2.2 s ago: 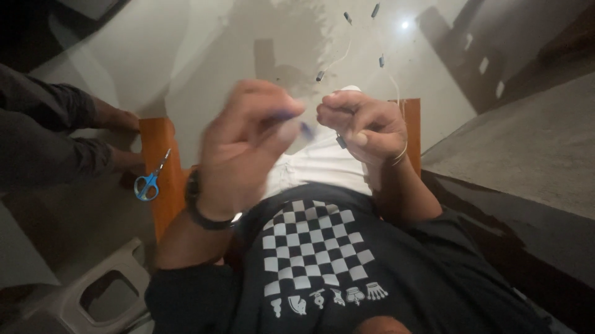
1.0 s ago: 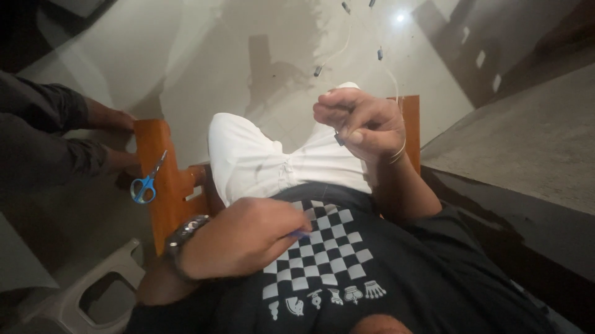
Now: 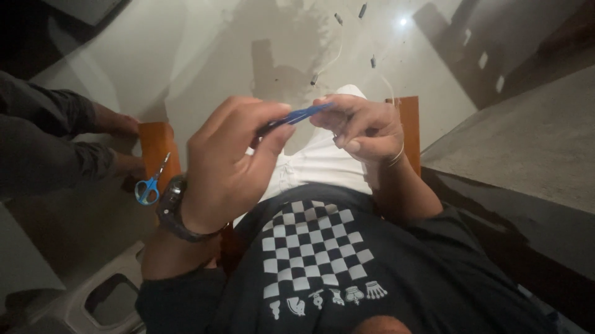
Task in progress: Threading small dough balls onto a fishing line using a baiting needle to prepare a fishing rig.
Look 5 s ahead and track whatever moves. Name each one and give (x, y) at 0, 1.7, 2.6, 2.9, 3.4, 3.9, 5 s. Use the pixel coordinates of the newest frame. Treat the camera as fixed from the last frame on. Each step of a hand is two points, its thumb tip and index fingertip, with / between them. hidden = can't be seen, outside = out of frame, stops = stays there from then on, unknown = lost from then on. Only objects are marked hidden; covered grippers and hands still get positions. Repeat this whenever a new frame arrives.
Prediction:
blue plastic needle: (296, 116) (412, 206) (360, 201) (353, 185) (320, 162) (223, 178) (210, 182)
fishing line with small weights: (337, 140) (338, 130) (341, 129) (342, 126) (342, 126) (341, 128) (340, 134)
left hand: (290, 131)/(287, 114) (440, 235)/(446, 240) (357, 191)/(337, 162) (346, 173)/(331, 134) (314, 156)/(300, 117) (211, 191)/(206, 178) (240, 181)/(236, 159)
right hand: (345, 146)/(339, 146) (348, 138)/(341, 137) (347, 141)/(341, 138) (349, 142)/(342, 141) (348, 140)/(343, 138) (345, 138)/(342, 139) (346, 132)/(342, 133)

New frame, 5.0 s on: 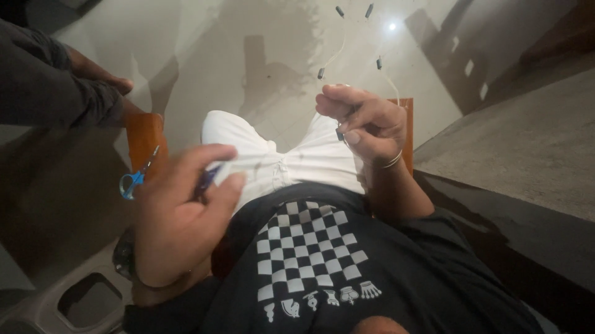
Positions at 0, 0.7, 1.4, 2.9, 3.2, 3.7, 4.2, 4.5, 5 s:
blue plastic needle: (206, 179) (294, 231) (304, 265) hidden hidden hidden hidden hidden hidden
blue-handled scissors: (139, 175) (139, 175) (139, 175) (139, 180) (141, 178) (215, 149) (292, 125) (297, 123) (247, 131)
fishing line with small weights: (339, 134) (335, 137) (331, 131) (324, 121) (326, 119) (333, 115) (339, 112) (339, 113) (336, 120)
left hand: (238, 179)/(234, 156) (304, 240)/(309, 239) (259, 299)/(268, 295) (144, 190)/(136, 179) (142, 190)/(136, 182) (213, 166)/(214, 149) (280, 142)/(277, 145) (290, 141)/(284, 141) (240, 152)/(247, 131)
right hand: (345, 132)/(342, 132) (337, 138)/(330, 136) (331, 122)/(325, 123) (328, 101)/(332, 103) (333, 98)/(336, 101) (342, 92)/(343, 97) (350, 90)/(353, 90) (350, 90)/(353, 89) (350, 91)/(347, 94)

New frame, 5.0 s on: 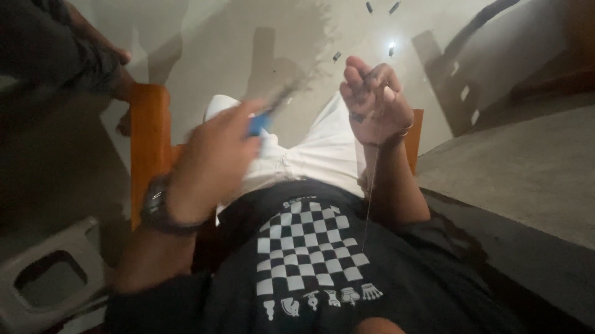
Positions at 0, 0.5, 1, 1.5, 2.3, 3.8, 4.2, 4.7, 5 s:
blue plastic needle: hidden hidden hidden hidden hidden hidden (248, 210) (353, 124) (354, 109)
blue-handled scissors: (268, 115) (161, 164) (147, 160) (159, 153) stops
fishing line with small weights: (358, 118) (354, 126) (356, 129) (365, 135) (330, 149) (395, 124) (402, 126) (401, 144) (396, 146)
left hand: (254, 137)/(265, 116) (156, 180)/(159, 162) (145, 173)/(137, 156) (327, 92)/(351, 93) (287, 143)/(297, 132) (352, 279)/(344, 288) (244, 192)/(253, 171) (341, 127)/(355, 118) (336, 114)/(363, 105)
right hand: (377, 90)/(375, 92) (378, 94)/(366, 68) (379, 99)/(365, 73) (386, 114)/(380, 99) (334, 122)/(312, 116) (445, 93)/(387, 77) (473, 91)/(406, 63) (474, 104)/(389, 72) (470, 108)/(382, 75)

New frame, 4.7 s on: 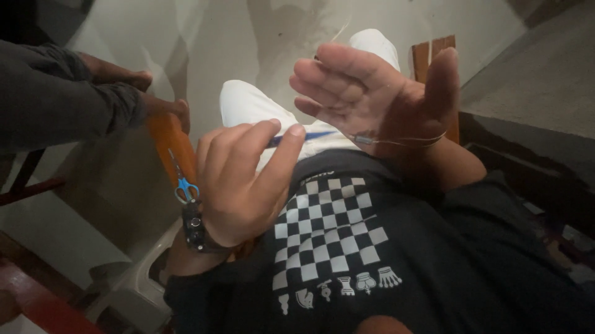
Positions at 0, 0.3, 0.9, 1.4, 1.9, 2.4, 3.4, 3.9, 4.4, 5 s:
blue plastic needle: (296, 138) (296, 116) (362, 123) (219, 257) (299, 229) (325, 234) (265, 160) (294, 128) (312, 128) (339, 133)
fishing line with small weights: (363, 140) (359, 143) (386, 145) (332, 128) (333, 132) (333, 139) (339, 141) (339, 137) (344, 136) (401, 137)
left hand: (282, 147)/(297, 129) (278, 128)/(303, 109) (359, 126)/(359, 107) (249, 246)/(243, 224) (316, 208)/(323, 199) (343, 215)/(346, 211) (258, 163)/(255, 120) (283, 135)/(280, 128) (300, 128)/(295, 124) (338, 129)/(357, 120)
right hand: (451, 57)/(323, 56) (446, 65)/(319, 62) (427, 70)/(312, 60) (356, 83)/(323, 74) (342, 108)/(331, 90) (340, 127)/(332, 122) (343, 137)/(341, 137) (345, 132)/(343, 131) (351, 131)/(352, 130) (358, 134)/(346, 126)

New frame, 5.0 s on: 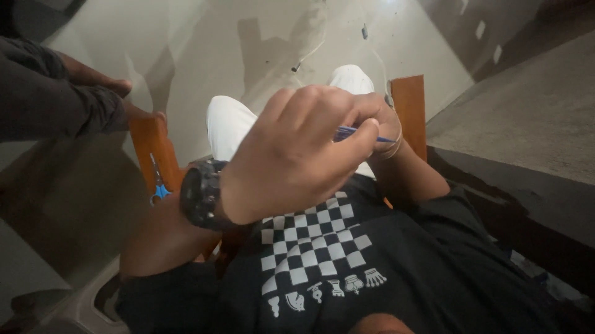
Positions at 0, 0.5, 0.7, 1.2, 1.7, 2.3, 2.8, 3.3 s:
blue plastic needle: (348, 133) (370, 147) (401, 220) (335, 190) (316, 145) (269, 199) (327, 189) (265, 156)
fishing line with small weights: (389, 148) (331, 131) (337, 135) (343, 139) (344, 139) (342, 136) (335, 136) (336, 143)
left hand: (347, 129)/(363, 123) (411, 193)/(424, 197) (424, 275)/(437, 266) (337, 185)/(325, 149) (318, 147)/(307, 117) (294, 196)/(292, 175) (323, 189)/(331, 187) (272, 167)/(271, 123)
right hand: (353, 144)/(342, 137) (337, 137)/(336, 131) (343, 135)/(343, 135) (352, 133)/(354, 136) (355, 132)/(357, 136) (351, 126)/(352, 128) (342, 130)/(341, 127) (340, 141)/(341, 139)

